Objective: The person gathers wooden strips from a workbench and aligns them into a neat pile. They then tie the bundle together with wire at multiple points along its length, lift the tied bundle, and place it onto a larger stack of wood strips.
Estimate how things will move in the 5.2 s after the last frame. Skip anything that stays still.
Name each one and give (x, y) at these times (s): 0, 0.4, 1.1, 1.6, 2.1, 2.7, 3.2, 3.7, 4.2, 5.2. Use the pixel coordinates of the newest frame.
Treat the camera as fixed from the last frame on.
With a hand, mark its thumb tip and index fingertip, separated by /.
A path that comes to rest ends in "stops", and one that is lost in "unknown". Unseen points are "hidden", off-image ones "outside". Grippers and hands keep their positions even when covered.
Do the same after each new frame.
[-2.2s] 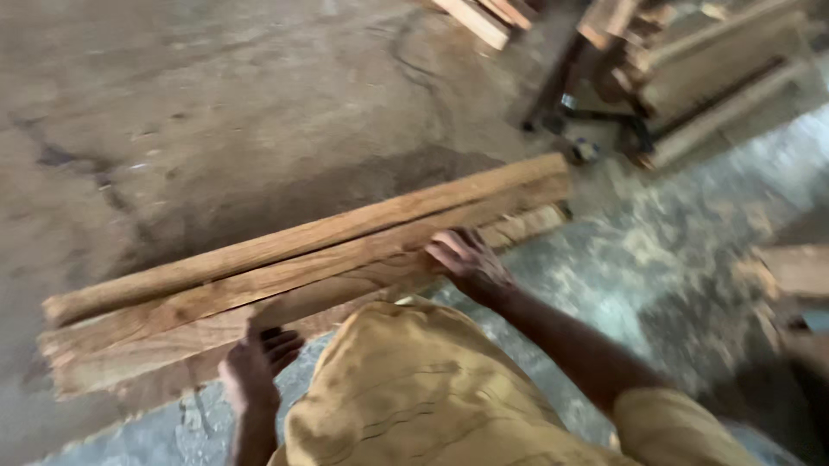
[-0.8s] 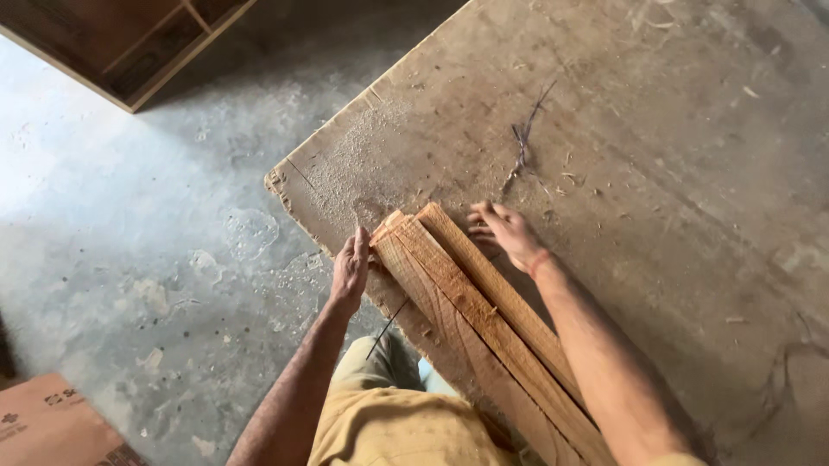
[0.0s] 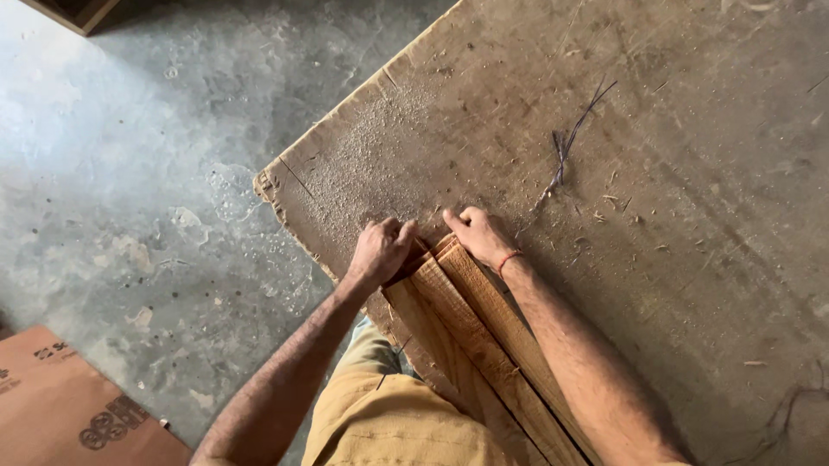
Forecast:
bundle of wooden strips: (492, 362) (488, 364) (500, 362) (503, 358) (510, 356) (513, 348) (513, 370) (504, 374) (507, 366) (509, 384)
left hand: (412, 224)/(403, 236) (411, 214)/(397, 246) (411, 194)/(407, 243) (398, 176)/(416, 224) (374, 182)/(395, 223) (382, 272)/(382, 254) (399, 287)/(390, 263) (364, 248)/(402, 249) (372, 232)/(421, 239) (391, 236)/(434, 230)
right hand: (442, 213)/(460, 229) (438, 202)/(456, 235) (411, 232)/(431, 250) (402, 255)/(412, 252) (398, 250)/(399, 249) (400, 250)/(395, 245) (395, 253)/(390, 243) (399, 258)/(392, 249) (402, 249)/(401, 244) (497, 271)/(499, 278)

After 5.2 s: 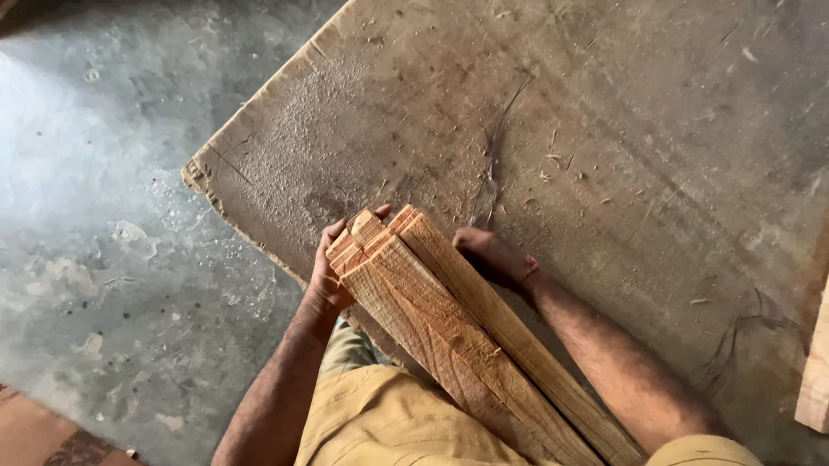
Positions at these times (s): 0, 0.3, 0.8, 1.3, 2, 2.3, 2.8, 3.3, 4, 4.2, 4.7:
bundle of wooden strips: (479, 356) (482, 356) (484, 357) (483, 353) (475, 343) (475, 348) (487, 352) (489, 345) (521, 400) (515, 394) (508, 396)
thin dark tying wire: (491, 175) (498, 190) (472, 238) (480, 238) (491, 237) stops
left hand: (340, 221)/(385, 211) (339, 220)/(383, 210) (339, 220)/(383, 210) (343, 220)/(385, 210) (312, 220)/(345, 202) (352, 225)/(344, 193) (431, 265)/(352, 239) (438, 250)/(354, 231) (573, 394)/(577, 357) (574, 430)/(575, 376) (556, 411)/(559, 366)
right hand: (455, 246)/(458, 254) (469, 272)/(464, 276) (469, 225)/(464, 215) (497, 246)/(492, 224) (451, 268)/(441, 232) (451, 268)/(444, 235) (452, 282)/(463, 235) (441, 280)/(468, 232) outside/(487, 453) (543, 456)/(507, 435) (547, 443)/(517, 424)

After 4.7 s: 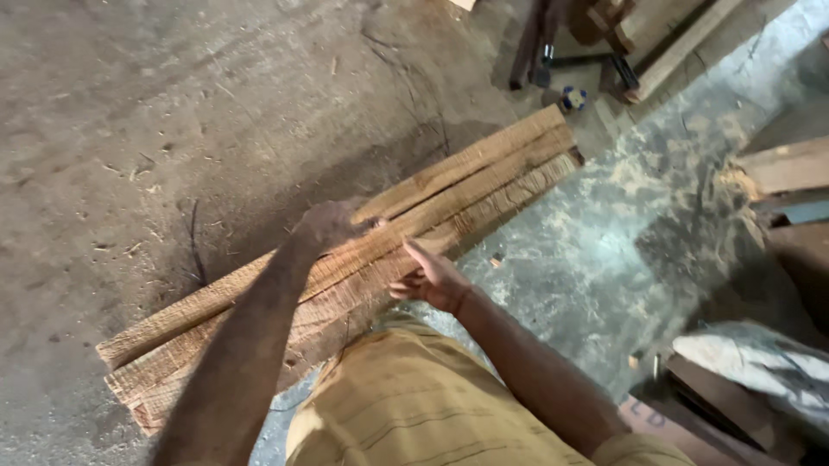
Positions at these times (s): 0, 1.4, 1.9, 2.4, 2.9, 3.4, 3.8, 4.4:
bundle of wooden strips: (356, 265) (268, 284) stops
thin dark tying wire: (196, 252) hidden (208, 258) (232, 300) (239, 279) (240, 287) (245, 288) (254, 288)
left hand: (381, 225)/(363, 204) (315, 369)/(317, 361) (209, 353)/(221, 357) (199, 273)/(201, 274) (214, 253)/(215, 251) (211, 251)/(220, 259) (205, 239)/(210, 246) (187, 254)/(187, 261)
right hand: (412, 237)/(403, 254) (229, 233)/(211, 249) (189, 250)/(201, 242) (218, 281)/(215, 279) (215, 274)/(211, 274) (210, 255)/(206, 251) (220, 286)/(229, 277) (210, 282)/(208, 281)

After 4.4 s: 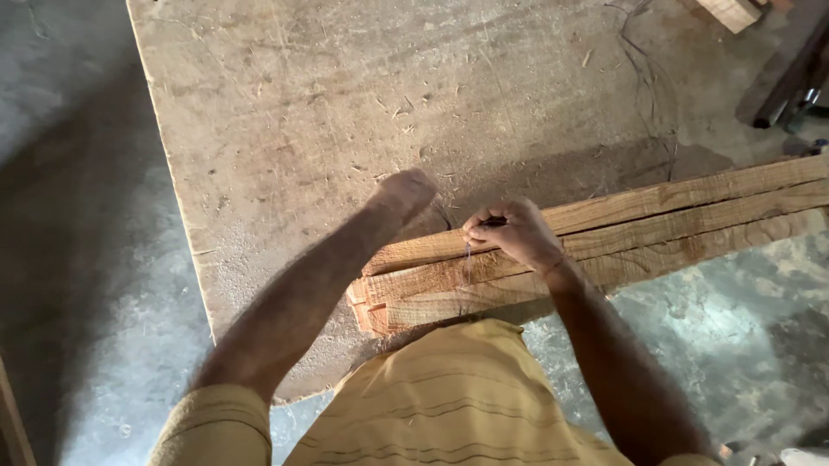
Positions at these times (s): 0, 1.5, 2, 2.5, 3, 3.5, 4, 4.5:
thin dark tying wire: (466, 246) (463, 271) (453, 278) (444, 271) (451, 269) (452, 259) stops
left hand: (419, 197)/(414, 203) (473, 295)/(468, 292) (463, 300)/(457, 293) (451, 284)/(439, 263) (450, 288)/(447, 281) (463, 302)/(459, 310) (445, 267)/(458, 258) (473, 304)/(467, 290)
right hand: (473, 230)/(470, 229) (457, 255)/(451, 258) (451, 273)/(446, 277) (449, 259)/(447, 269) (459, 247)/(450, 247) (453, 242)/(461, 240) (450, 242)/(450, 250) (450, 224)/(457, 223)

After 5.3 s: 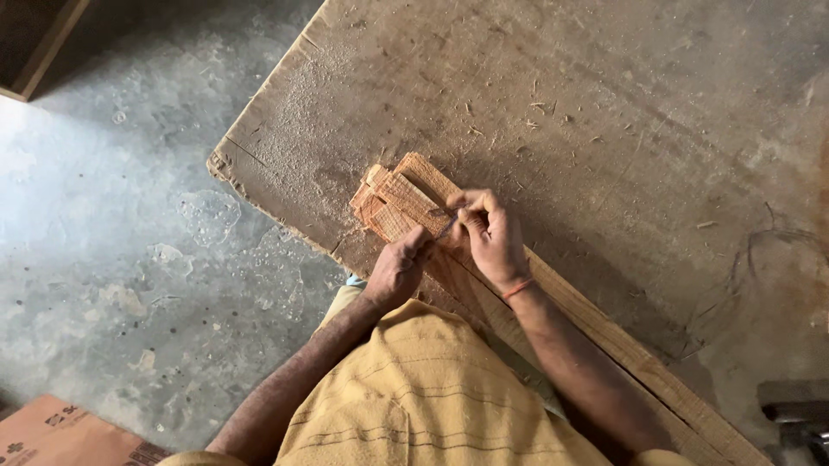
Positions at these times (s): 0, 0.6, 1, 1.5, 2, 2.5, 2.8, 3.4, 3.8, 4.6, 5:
thin dark tying wire: (446, 225) (440, 220) (444, 216) (444, 216) (441, 241) (434, 239) (436, 230) (445, 217) (444, 218) (442, 224) (435, 232)
left hand: (429, 249)/(425, 248) (435, 245)/(433, 245) (424, 262)/(442, 247) (429, 240)/(427, 239) (432, 243)/(469, 207) (432, 244)/(452, 217) (424, 249)/(463, 216) (426, 249)/(459, 224) (423, 236)/(461, 221) (421, 243)/(433, 235) (425, 236)/(429, 235)
right hand: (464, 209)/(467, 217) (448, 228)/(456, 239) (448, 229)/(457, 242) (446, 242)/(441, 228) (439, 246)/(446, 243) (443, 247)/(449, 246) (437, 242)/(443, 240) (433, 250)/(435, 253) (433, 253)/(433, 247) (433, 254)/(430, 250) (436, 252)/(438, 250)

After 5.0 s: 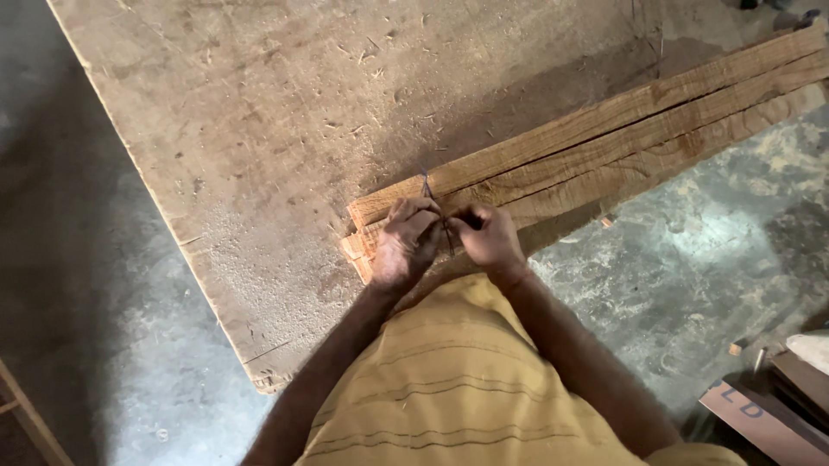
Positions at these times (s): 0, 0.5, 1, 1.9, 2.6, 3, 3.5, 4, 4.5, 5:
bundle of wooden strips: (589, 155) (589, 155) (589, 155) (609, 163) (686, 117) (732, 100) (611, 140) (620, 134) (621, 140) (629, 151)
thin dark tying wire: (439, 214) (445, 227) (439, 222) (446, 225) (452, 195) stops
left hand: (437, 225)/(439, 220) (437, 223)/(436, 217) (432, 185)/(434, 215) (442, 199)/(426, 194) (681, 163)/(681, 82) (691, 168)/(680, 86) (701, 101)/(646, 98) (651, 62)/(627, 79) (671, 78)/(634, 100) (692, 100)/(655, 116)
right hand: (452, 220)/(450, 218) (459, 242)/(459, 237) (462, 209)/(463, 218) (552, 175)/(578, 138) (677, 113)/(690, 78) outside/(817, 77) (815, 62)/(775, 74) (787, 62)/(756, 81) (797, 104)/(761, 112) (800, 132)/(750, 124)

